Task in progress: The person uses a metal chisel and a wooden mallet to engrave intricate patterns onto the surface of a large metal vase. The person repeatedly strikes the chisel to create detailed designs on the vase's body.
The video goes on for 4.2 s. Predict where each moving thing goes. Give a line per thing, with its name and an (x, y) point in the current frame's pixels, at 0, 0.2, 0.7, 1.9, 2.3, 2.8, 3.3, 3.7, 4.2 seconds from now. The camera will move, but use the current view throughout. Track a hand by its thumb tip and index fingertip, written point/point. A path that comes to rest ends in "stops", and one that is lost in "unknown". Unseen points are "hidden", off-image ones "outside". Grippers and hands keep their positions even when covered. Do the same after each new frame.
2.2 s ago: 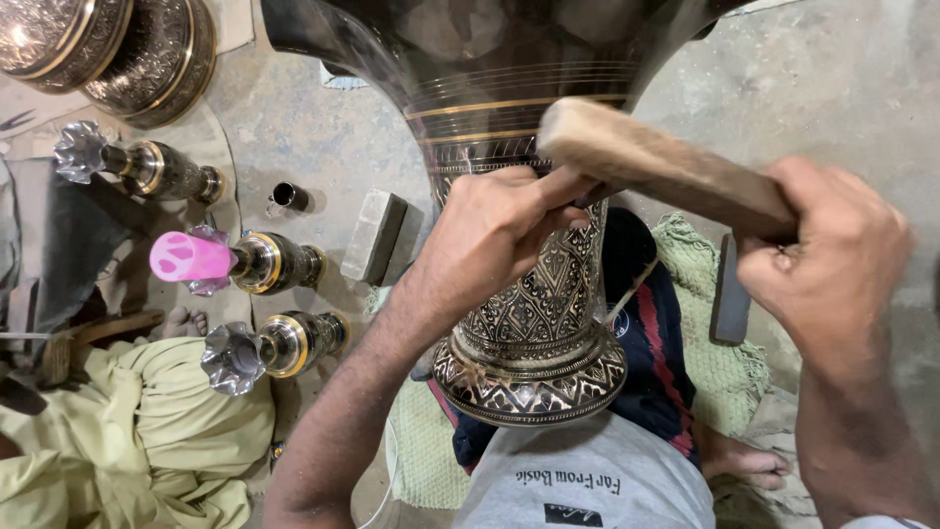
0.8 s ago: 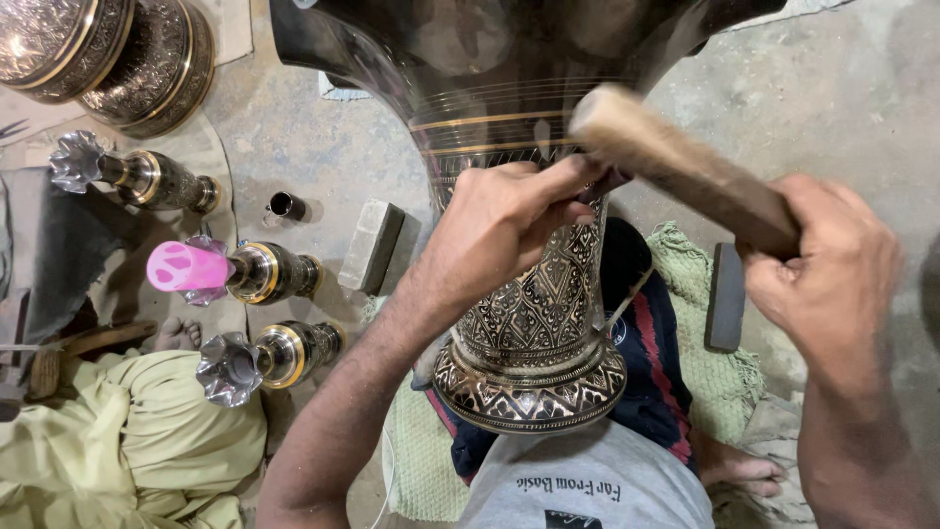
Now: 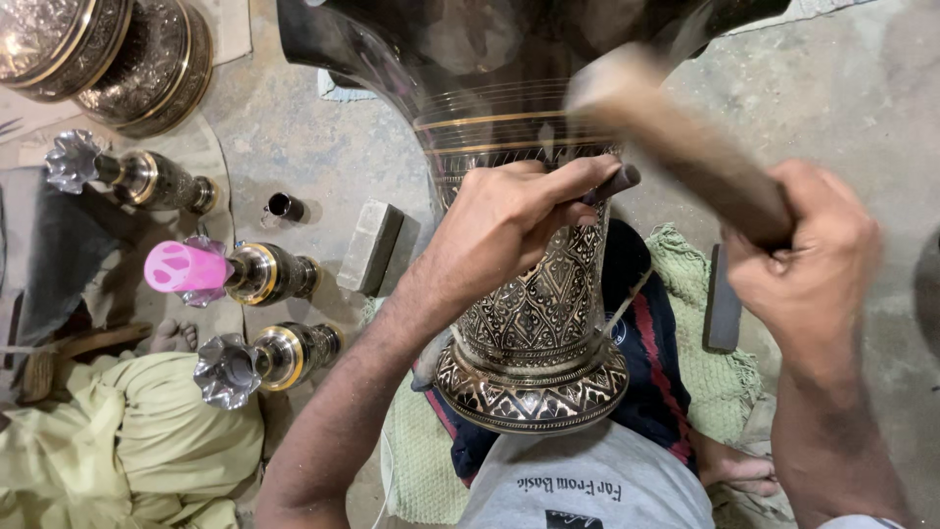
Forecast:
wooden mallet stick: (687, 150) (779, 136) (685, 171) (796, 227) (719, 78) (745, 98) (704, 94) (656, 111) (699, 99)
metal chisel: (611, 184) (610, 184) (599, 184) (578, 156) (583, 157) (591, 163) (589, 163) (592, 160) (586, 165)
left hand: (593, 211)/(608, 161) (591, 211)/(607, 162) (588, 210)/(605, 158) (576, 187)/(576, 129) (578, 190)/(578, 135) (573, 199)/(587, 139) stops
right hand: (738, 210)/(742, 189) (725, 209)/(741, 193) (757, 224)/(764, 203) (741, 296)/(751, 293) (778, 175)/(794, 156) (741, 207)/(786, 118) (748, 212)/(742, 105) (743, 205)/(759, 103) (740, 201)/(737, 108)

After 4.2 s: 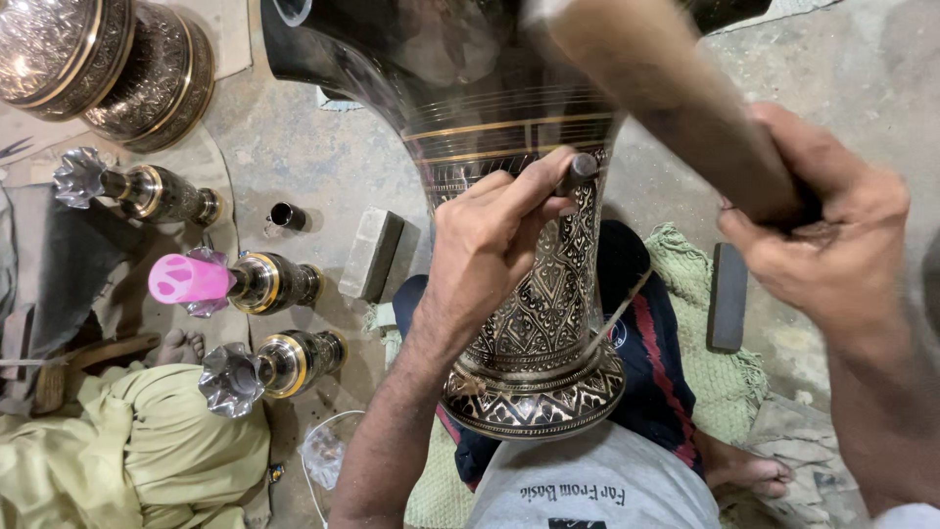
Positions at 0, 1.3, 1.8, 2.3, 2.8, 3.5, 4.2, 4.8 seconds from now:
wooden mallet stick: (683, 103) (615, 166) (593, 167) (609, 171) (615, 181) (628, 132) (622, 195) (618, 184)
metal chisel: (574, 172) (552, 204) (534, 241) (529, 248) (525, 251) (568, 206) (535, 264) (533, 261)
left hand: (568, 200)/(570, 150) (555, 217)/(556, 194) (553, 218)/(553, 202) (553, 223)/(550, 207) (557, 218)/(552, 210) (564, 225)/(563, 180) (560, 227)/(560, 206) (552, 229)/(554, 198)
right hand: (730, 204)/(720, 112) (734, 196)/(742, 170) (733, 183)/(733, 167) (736, 175)/(735, 160) (752, 172)/(755, 155) (739, 190)/(749, 167) (758, 189)/(760, 169) (742, 183)/(741, 174)

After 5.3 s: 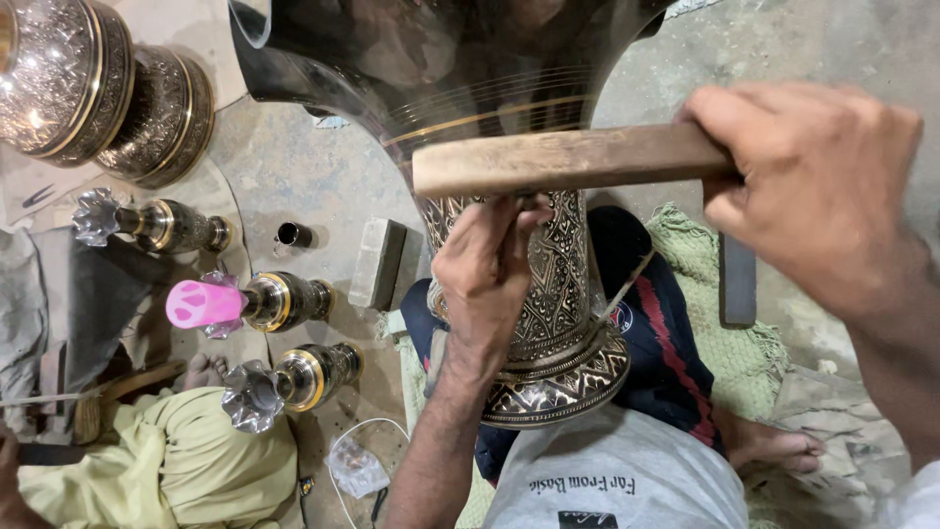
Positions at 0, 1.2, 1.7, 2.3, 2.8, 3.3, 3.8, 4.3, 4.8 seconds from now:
wooden mallet stick: (580, 159) (775, 181) (787, 81) (659, 123) (785, 60) (659, 112) (641, 126) (742, 105) (767, 70)
metal chisel: (521, 206) (453, 129) (544, 146) (542, 146) (541, 138) (532, 140) (529, 151) (546, 151) (592, 124)
left hand: (531, 203)/(521, 191) (481, 164)/(457, 103) (535, 177)/(539, 109) (536, 172)/(538, 118) (529, 166)/(531, 109) (522, 177)/(518, 123) (532, 179)/(526, 118) (538, 186)/(534, 132) (575, 152)/(594, 98)
right hand: (717, 146)/(711, 134) (702, 281)/(740, 223) (746, 225)/(775, 196) (736, 209)/(743, 108) (753, 192)/(783, 117) (765, 201)/(755, 112) (739, 193)/(742, 110) (712, 180)/(715, 98) (744, 195)/(790, 105)

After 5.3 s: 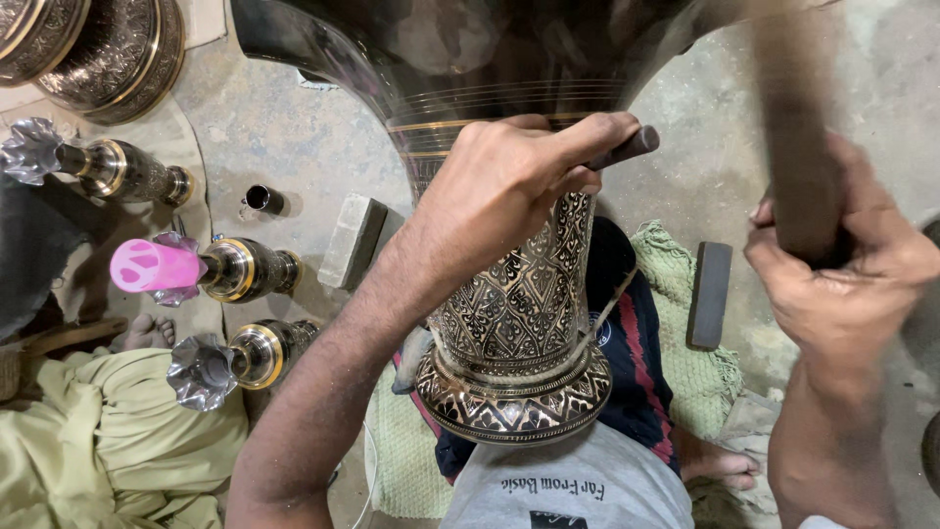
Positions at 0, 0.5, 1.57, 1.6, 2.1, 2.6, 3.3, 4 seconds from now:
wooden mallet stick: (801, 125) (719, 152) (803, 142) (708, 159) (714, 135) (708, 127) (692, 151) (681, 135)
metal chisel: (627, 147) (621, 151) (613, 151) (608, 156) (596, 153) (587, 151) (584, 166) (508, 145)
left hand: (596, 175)/(623, 115) (593, 176)/(619, 114) (597, 185)/(613, 116) (595, 185)/(612, 117) (589, 170)/(593, 122) (582, 173)/(584, 121) (585, 176)/(582, 147) (534, 169)/(527, 131)
right hand: (766, 226)/(806, 154) (765, 238)/(792, 171) (780, 228)/(819, 165) (781, 231)/(822, 167) (761, 219)/(772, 148) (833, 192)/(815, 104) (822, 206)/(798, 111) (813, 199)/(778, 131)

